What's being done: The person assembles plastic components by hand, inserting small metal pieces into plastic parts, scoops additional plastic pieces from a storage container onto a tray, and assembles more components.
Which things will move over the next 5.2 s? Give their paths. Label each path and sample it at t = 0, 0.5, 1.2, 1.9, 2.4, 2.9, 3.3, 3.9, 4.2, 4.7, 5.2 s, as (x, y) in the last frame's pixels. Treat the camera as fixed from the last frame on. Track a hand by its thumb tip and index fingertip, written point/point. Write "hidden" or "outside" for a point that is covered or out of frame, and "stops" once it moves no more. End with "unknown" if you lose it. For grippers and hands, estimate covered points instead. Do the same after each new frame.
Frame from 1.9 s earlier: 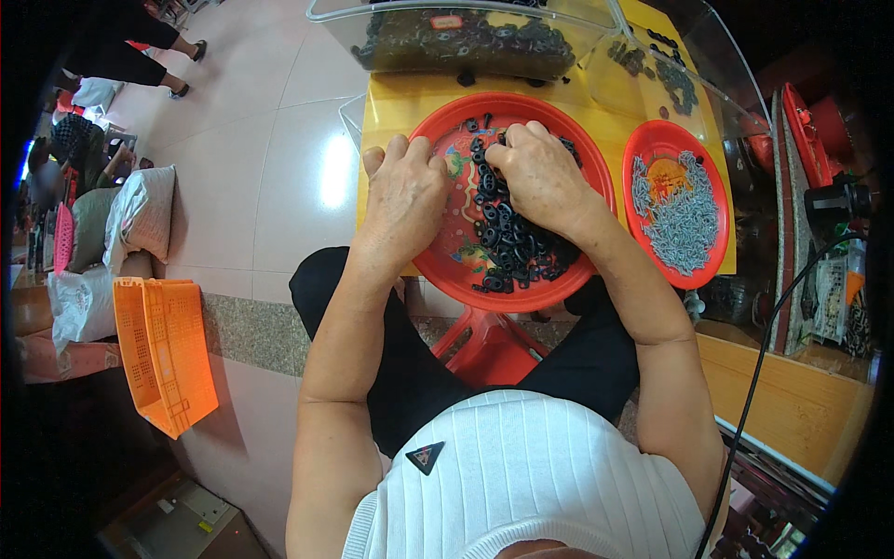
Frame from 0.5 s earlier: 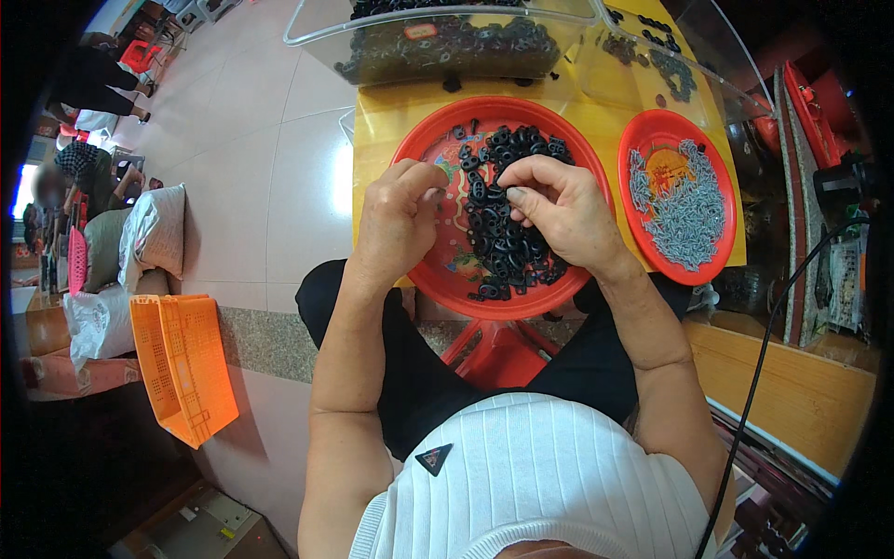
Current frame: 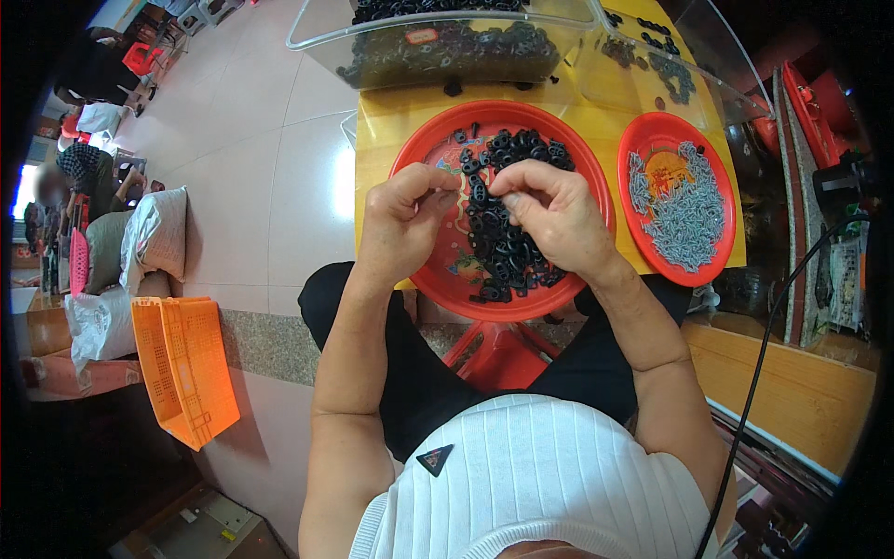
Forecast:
small black plastic insert: (497, 196) (483, 205) (480, 200) (486, 199) (486, 200) (488, 202) (504, 188) (521, 173) (522, 169) (514, 176) (513, 189)
small metal spring: (458, 193) (471, 207) (454, 182) (472, 195) (477, 198) (483, 202) (497, 189) (511, 171) (512, 168) (506, 173) (507, 187)
black plastic ring housing: hidden hidden hidden hidden hidden hidden hidden (482, 201) (476, 181) (499, 198) (489, 187)
left hand: (445, 198)/(452, 190) (472, 216)/(473, 207) (450, 185)/(449, 175) (461, 198)/(466, 186) (466, 199)/(468, 187) (474, 203)/(477, 194) (473, 193)/(475, 173) (479, 208)/(481, 193) (468, 183)/(463, 175) (500, 203)/(505, 181) (485, 199)/(488, 173)
right hand: (508, 195)/(500, 188) (483, 209)/(486, 211) (490, 201)/(490, 199) (499, 201)/(492, 193) (495, 204)/(491, 195) (496, 203)/(495, 199) (513, 183)/(513, 181) (526, 171)/(521, 168) (530, 168)/(523, 163) (527, 174)/(518, 169) (519, 190)/(516, 184)

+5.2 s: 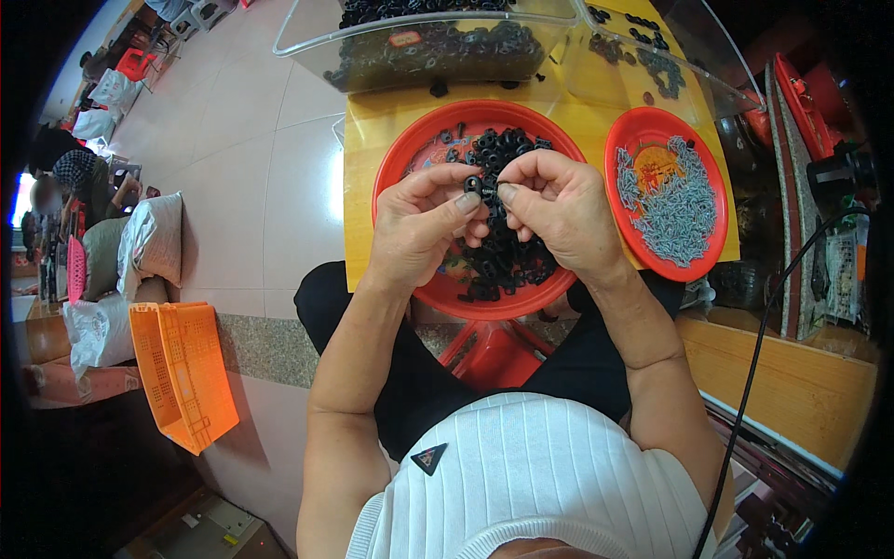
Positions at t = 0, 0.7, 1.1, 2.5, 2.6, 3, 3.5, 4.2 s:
small black plastic insert: hidden hidden hidden (431, 207) (431, 207) (455, 199) (492, 187) (507, 168)
left hand: (470, 198)/(473, 173) (479, 208)/(482, 181) (479, 215)/(478, 186) (388, 170)/(396, 158) (378, 170)/(385, 158) (394, 182)/(398, 169) (425, 202)/(424, 194) (401, 186)/(403, 174)
right hand: (504, 189)/(501, 183) (499, 193)/(493, 185) (493, 198)/(485, 196) (477, 187)/(475, 176) (456, 197)/(457, 185) (450, 211)/(440, 199) (497, 189)/(509, 187) (514, 173)/(504, 163)

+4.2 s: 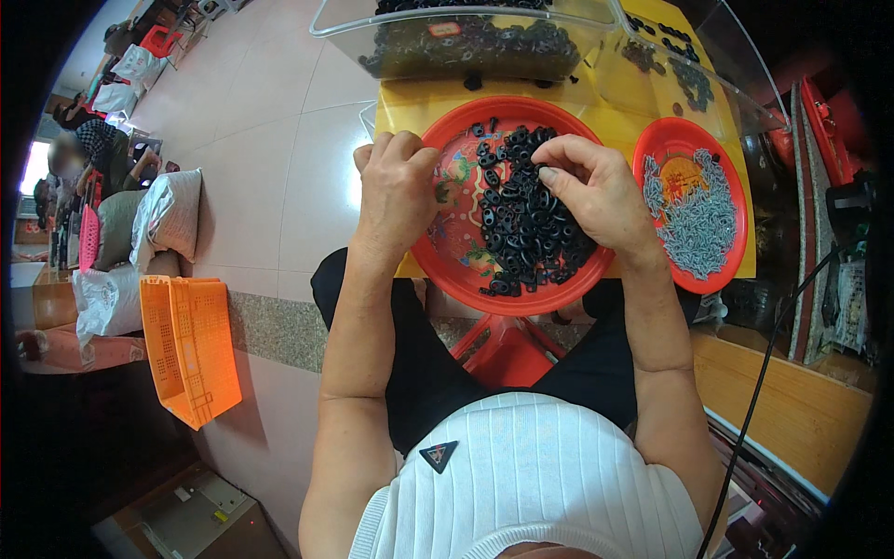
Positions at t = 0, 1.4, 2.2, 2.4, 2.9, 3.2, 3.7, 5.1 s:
small black plastic insert: (539, 166) (544, 173) (527, 180) (522, 182) (517, 186) (518, 192) (557, 155) (542, 175)
small metal spring: hidden hidden (503, 167) (505, 178) (510, 183) (512, 190) (551, 150) (534, 171)
left hand: (431, 176)/(434, 164) (438, 168)/(445, 151) (494, 167)/(498, 174) (499, 174)/(505, 180) (502, 179)/(509, 181) (509, 189)/(511, 192) (456, 156)/(456, 147) (500, 191)/(492, 170)
right hand: (545, 173)/(536, 161) (549, 178)/(540, 168) (532, 184)/(526, 175) (525, 184)/(521, 176) (520, 188)/(518, 182) (522, 194)/(521, 192) (554, 158)/(549, 156) (543, 177)/(541, 173)

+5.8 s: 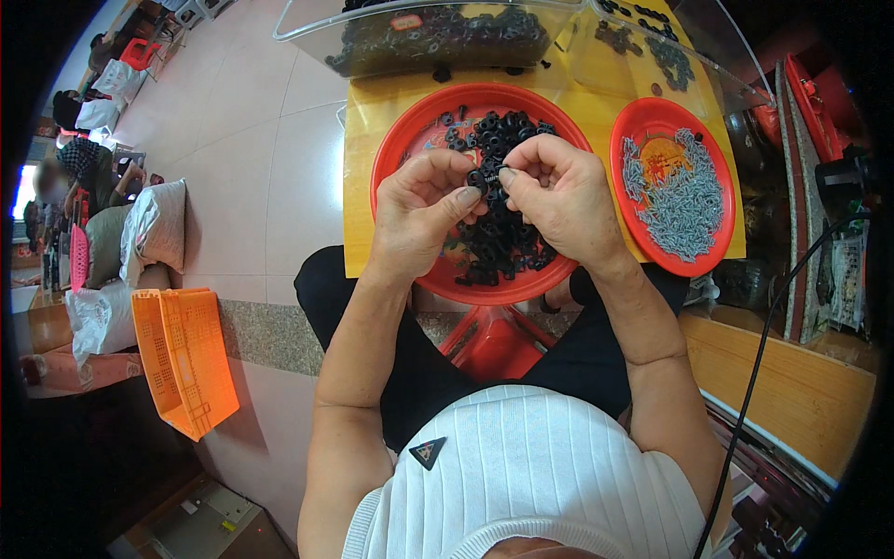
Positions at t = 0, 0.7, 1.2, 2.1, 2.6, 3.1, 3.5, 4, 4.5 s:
left hand: (476, 190)/(473, 166) (479, 193)/(478, 169) (482, 198)/(482, 172) (473, 192)/(469, 165) (479, 196)/(476, 167) (482, 201)/(477, 171) (483, 201)/(479, 171) (481, 201)/(474, 170) (487, 206)/(482, 174)

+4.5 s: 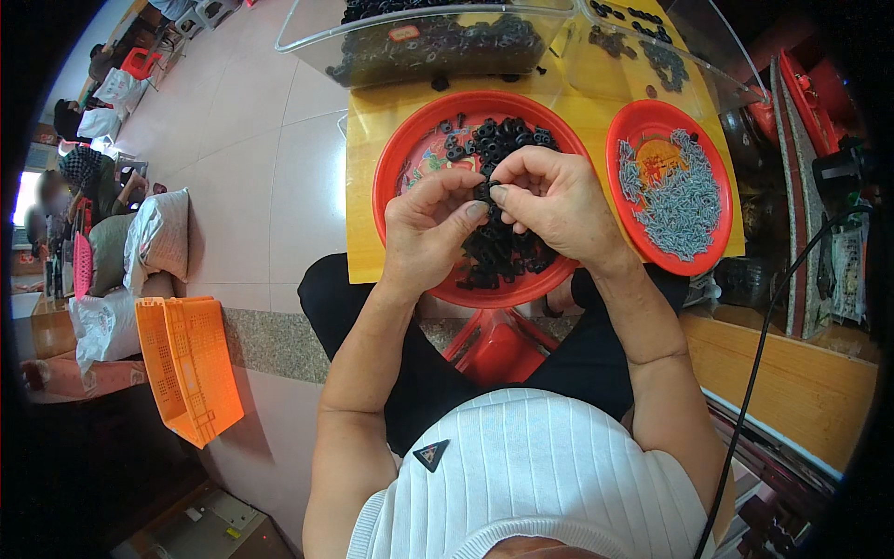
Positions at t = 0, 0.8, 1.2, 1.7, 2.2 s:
small black plastic insert: (493, 189) (489, 200) (490, 188) (578, 73) hidden
black plastic ring housing: (483, 193) (482, 202) (483, 192) (573, 74) hidden
left hand: (486, 210)/(481, 180) (482, 214)/(480, 189) (482, 208)/(483, 177) (419, 185)/(414, 163) (406, 218)/(419, 204)
right hand: (495, 190)/(493, 183) (493, 199)/(485, 186) (503, 174)/(487, 175) (591, 74)/(581, 64) (501, 200)/(494, 186)

